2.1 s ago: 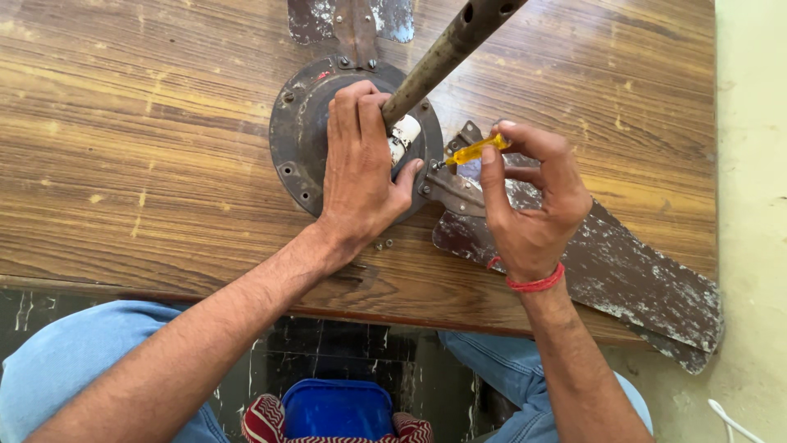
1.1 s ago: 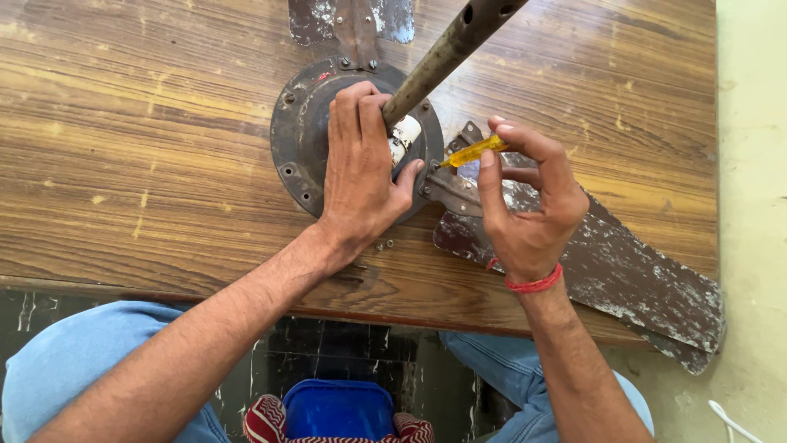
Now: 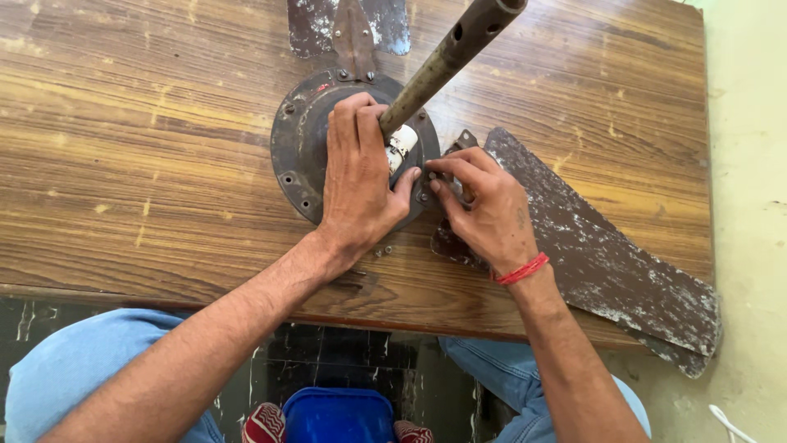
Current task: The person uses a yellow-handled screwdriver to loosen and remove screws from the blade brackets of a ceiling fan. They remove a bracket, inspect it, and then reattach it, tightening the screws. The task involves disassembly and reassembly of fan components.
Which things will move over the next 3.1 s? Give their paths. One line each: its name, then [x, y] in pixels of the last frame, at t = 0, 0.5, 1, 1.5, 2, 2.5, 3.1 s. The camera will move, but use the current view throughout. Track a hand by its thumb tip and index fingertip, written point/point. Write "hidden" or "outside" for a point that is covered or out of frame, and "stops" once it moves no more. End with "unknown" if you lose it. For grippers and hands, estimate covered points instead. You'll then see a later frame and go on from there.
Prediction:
yellow-handled screwdriver: hidden [463, 216] hidden hidden hidden [470, 177] [455, 183]
small metal screw: [432, 175] [415, 212] [402, 229] [390, 247] [378, 263] stops
right hand: [434, 184]/[431, 161] [423, 219]/[424, 208] [402, 268]/[397, 256] [387, 273]/[387, 260] [429, 240]/[414, 228] [481, 169]/[486, 150] [459, 176]/[468, 157]

